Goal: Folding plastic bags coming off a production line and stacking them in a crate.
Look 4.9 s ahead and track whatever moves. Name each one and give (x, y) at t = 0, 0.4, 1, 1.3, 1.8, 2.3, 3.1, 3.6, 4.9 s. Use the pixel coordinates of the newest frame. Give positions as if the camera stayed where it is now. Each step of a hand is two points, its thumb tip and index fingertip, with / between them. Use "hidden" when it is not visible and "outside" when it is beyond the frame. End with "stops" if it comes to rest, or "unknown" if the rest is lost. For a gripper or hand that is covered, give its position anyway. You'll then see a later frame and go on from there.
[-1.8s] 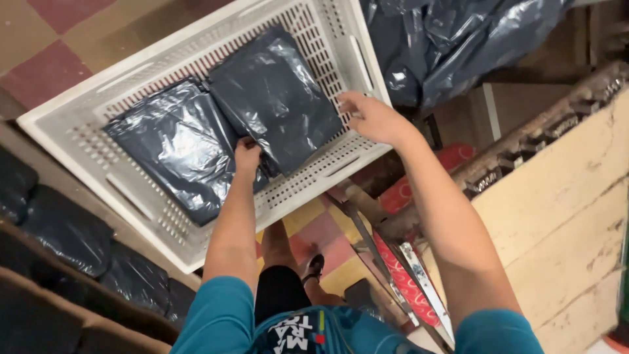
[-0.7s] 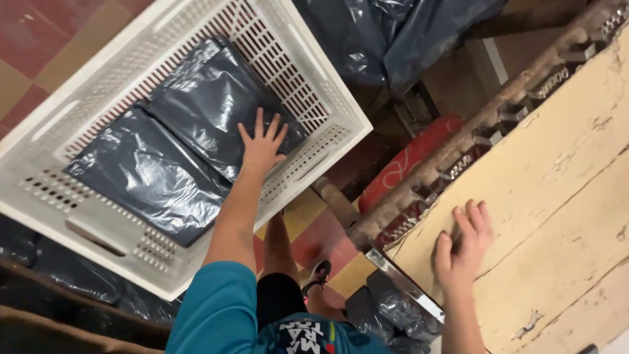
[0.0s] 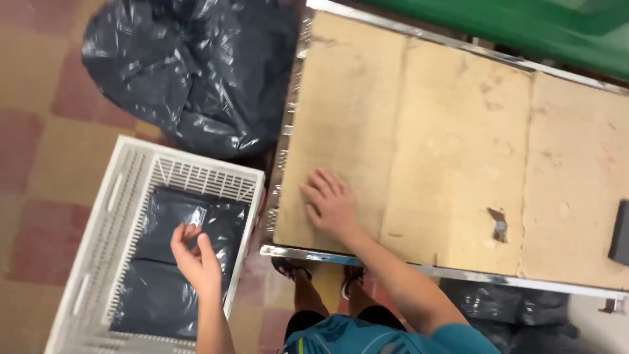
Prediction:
black plastic bag: hidden hidden outside outside outside outside (493, 47) (529, 193) (457, 122)
left hand: (202, 238)/(185, 227) (353, 271)/(351, 260) (476, 258)/(464, 250) (468, 233)/(455, 227) (448, 155)/(438, 153) (454, 17)/(448, 35) (582, 118)/(551, 117) (435, 177)/(416, 191) (330, 176)/(321, 178)
right hand: (308, 205)/(302, 187) (381, 223)/(375, 203) (547, 219)/(561, 204) (552, 221)/(563, 206) (532, 206)/(538, 197) (520, 201)/(526, 191) (565, 165)/(614, 147) outside (558, 227)/(571, 222)

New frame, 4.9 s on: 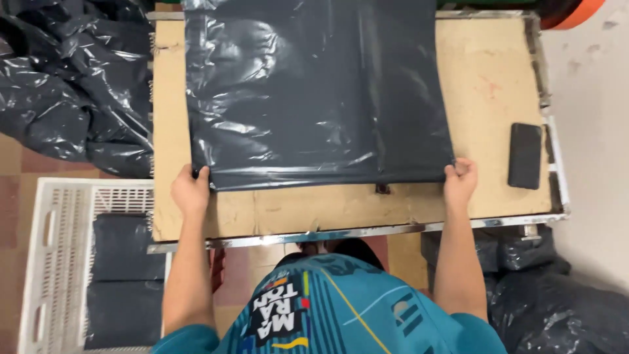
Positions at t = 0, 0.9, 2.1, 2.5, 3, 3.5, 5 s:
black plastic bag: (316, 88) (312, 106) (316, 107) (314, 111) (314, 104) (325, 131) (343, 136)
left hand: (205, 168)/(198, 172) (204, 171)/(185, 158) (272, 132)/(261, 108) (297, 68)/(283, 40) (324, 63)/(317, 40) (256, 68)/(247, 43) (214, 51)/(215, 46)
right hand: (450, 166)/(459, 158) (454, 158)/(457, 170) (394, 132)/(405, 110) (387, 66)/(396, 43) (414, 11)/(429, 7) (439, 64)/(437, 65) (439, 43)/(441, 41)

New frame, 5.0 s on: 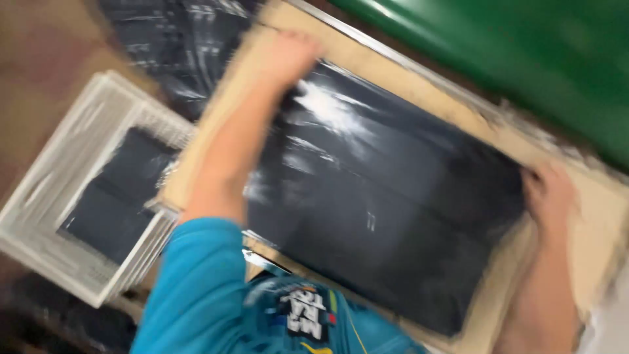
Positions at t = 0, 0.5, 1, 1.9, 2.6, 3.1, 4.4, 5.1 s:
black plastic bag: (378, 192) (370, 173) (360, 165) (360, 171) (364, 171) (378, 231) (425, 227) (408, 226)
left hand: (310, 59)/(314, 54) (285, 88)/(279, 89) (256, 160)/(251, 164) (345, 167)/(339, 127) (290, 187)/(291, 185) (366, 167)/(357, 201) (467, 181)/(498, 179) (442, 172)/(443, 152)
right hand: (524, 172)/(527, 171) (531, 225)/(537, 224) (474, 262)/(470, 265) (402, 178)/(430, 161) (319, 215)/(335, 188) (381, 261)/(376, 254) (471, 247)/(493, 228) (469, 230)/(488, 229)

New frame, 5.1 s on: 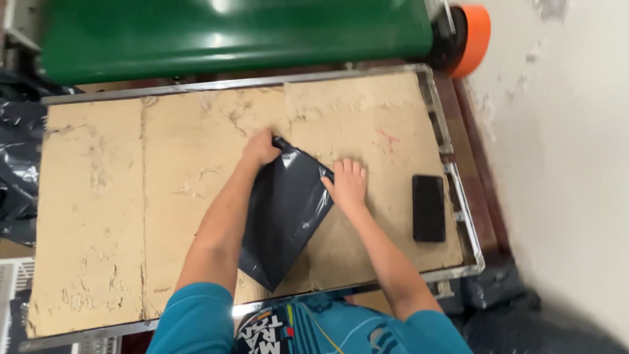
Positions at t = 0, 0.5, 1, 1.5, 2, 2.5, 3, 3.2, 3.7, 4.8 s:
black plastic bag: (283, 211) (204, 257) outside outside outside outside outside stops
left hand: (278, 151)/(272, 135) (147, 228)/(129, 205) outside outside outside outside outside outside outside/(43, 338) (170, 234)/(158, 218)
right hand: (322, 181)/(335, 169) (239, 199)/(250, 185) outside outside outside outside outside outside/(6, 353) (281, 205)/(288, 185) (279, 224)/(294, 199)

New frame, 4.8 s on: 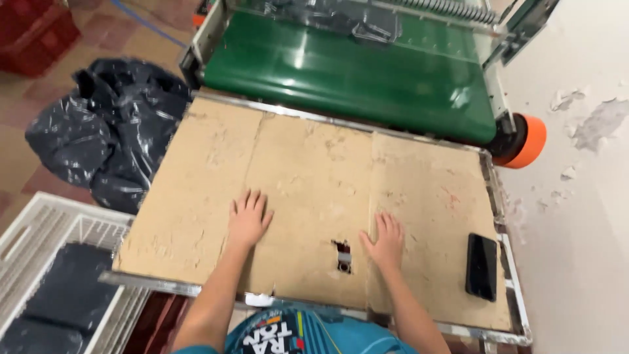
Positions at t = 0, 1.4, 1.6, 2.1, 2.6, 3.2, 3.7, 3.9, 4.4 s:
black plastic bag: (332, 17) (332, 17) (332, 17) (332, 17) (307, 70) (297, 115) (280, 246) (275, 291) (276, 313)
left hand: (272, 212)/(265, 197) (265, 221)/(262, 207) (266, 218)/(262, 209) (294, 129)/(292, 132) (278, 92)/(290, 97) (272, 125)/(271, 138) (197, 285)/(214, 277) outside outside
right hand: (361, 232)/(377, 215) (359, 232)/(376, 215) (359, 232)/(376, 215) (361, 234)/(378, 218) (360, 233)/(377, 216) (417, 205)/(392, 194) (395, 266)/(385, 264) (390, 310)/(384, 310) (380, 353)/(389, 344)

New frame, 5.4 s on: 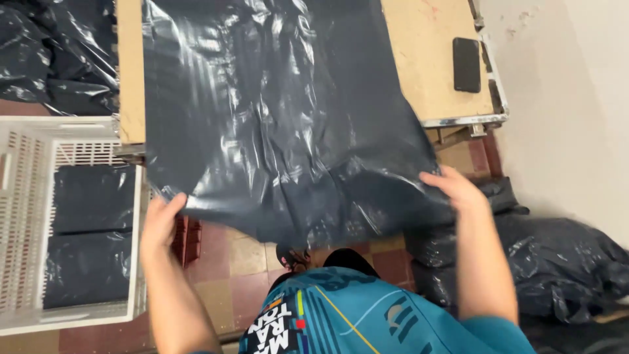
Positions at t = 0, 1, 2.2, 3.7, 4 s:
black plastic bag: (285, 118) outside (259, 18) outside outside
left hand: (184, 195)/(181, 183) (164, 84)/(146, 101) (155, 122)/(152, 130) (275, 109)/(273, 89) (268, 55)/(265, 33)
right hand: (416, 176)/(417, 170) (393, 49)/(399, 59) (405, 101)/(409, 102) (291, 97)/(286, 81) (317, 40)/(322, 18)

